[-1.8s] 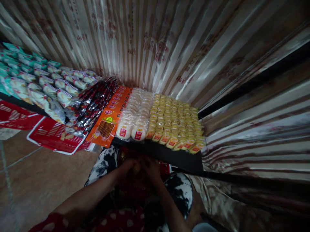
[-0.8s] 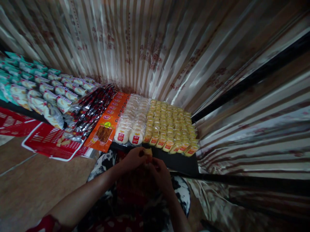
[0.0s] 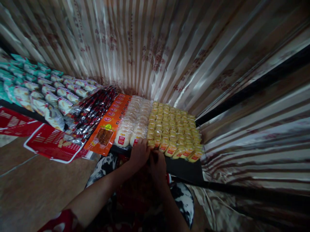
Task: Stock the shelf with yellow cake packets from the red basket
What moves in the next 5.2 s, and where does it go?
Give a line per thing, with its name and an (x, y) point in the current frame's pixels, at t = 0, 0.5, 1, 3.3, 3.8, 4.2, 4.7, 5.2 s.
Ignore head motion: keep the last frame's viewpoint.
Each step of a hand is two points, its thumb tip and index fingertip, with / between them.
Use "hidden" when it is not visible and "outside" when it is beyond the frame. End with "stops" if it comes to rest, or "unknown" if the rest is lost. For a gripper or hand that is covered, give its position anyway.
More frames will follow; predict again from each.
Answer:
yellow cake packet: hidden hidden hidden hidden (130, 172) (138, 167) (148, 164) (159, 155)
right hand: (152, 154)/(152, 153) (150, 153)/(149, 150) (152, 154)/(149, 151) (131, 178)/(126, 175) (135, 174)/(137, 164) (142, 171)/(143, 165) (153, 172)/(153, 160) (160, 161)/(162, 156)

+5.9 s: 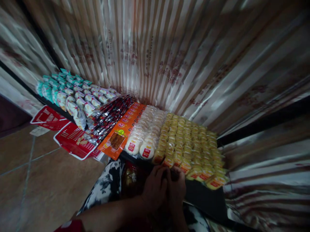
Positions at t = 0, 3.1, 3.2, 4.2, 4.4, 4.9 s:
right hand: (168, 168)/(171, 167) (142, 176)/(142, 171) (143, 179)/(143, 173) (166, 186)/(163, 181) (166, 187)/(166, 176) (169, 190)/(169, 179)

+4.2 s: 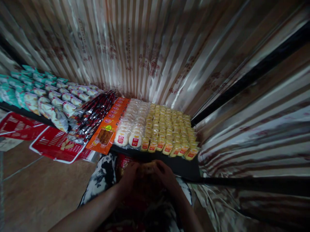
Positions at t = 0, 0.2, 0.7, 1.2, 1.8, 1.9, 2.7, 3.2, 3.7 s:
yellow cake packet: (148, 167) (148, 167) (150, 165) (156, 170) (154, 166) (155, 166) (162, 151) (161, 149) (161, 148)
left hand: (139, 166)/(142, 167) (144, 169)/(144, 168) (145, 167)/(144, 167) (148, 165)/(153, 172) (151, 163)/(150, 162) (151, 165)/(150, 159) (155, 166)/(160, 159) (156, 164)/(161, 155) (156, 163)/(160, 153)
right hand: (154, 166)/(152, 163) (154, 167)/(153, 158) (156, 168)/(157, 160) (162, 167)/(159, 166) (161, 166)/(159, 166) (161, 167)/(159, 165) (161, 154)/(164, 151) (163, 156)/(163, 155) (163, 156)/(160, 153)

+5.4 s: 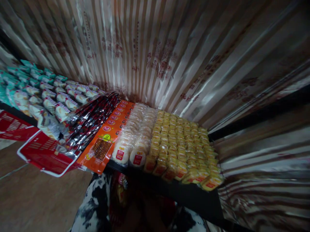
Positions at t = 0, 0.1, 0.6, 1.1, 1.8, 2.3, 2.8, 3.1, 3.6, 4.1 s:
yellow cake packet: hidden hidden (166, 207) (186, 188) (180, 180) (179, 181) (183, 198) (178, 189) (182, 181) (180, 176)
left hand: (143, 203)/(146, 195) (143, 204)/(145, 195) (162, 221)/(160, 203) (145, 161)/(150, 152) (175, 201)/(180, 187) (177, 211)/(183, 196) (176, 202)/(172, 184) (175, 195)/(181, 181) (176, 193)/(180, 180) (172, 195)/(178, 185)
right hand: (144, 198)/(138, 192) (147, 200)/(140, 193) (169, 215)/(166, 201) (193, 195)/(191, 183) (186, 189)/(185, 183) (185, 191)/(186, 188) unknown

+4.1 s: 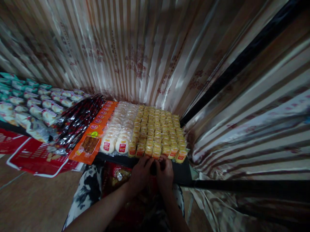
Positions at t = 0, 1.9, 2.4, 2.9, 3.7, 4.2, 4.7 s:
yellow cake packet: hidden hidden hidden (131, 183) (165, 170) (165, 159) (165, 158)

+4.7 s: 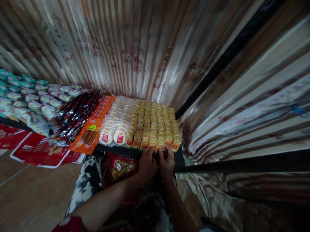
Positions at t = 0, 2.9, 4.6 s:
right hand: (162, 150)/(164, 145) (123, 170)/(119, 162) unknown

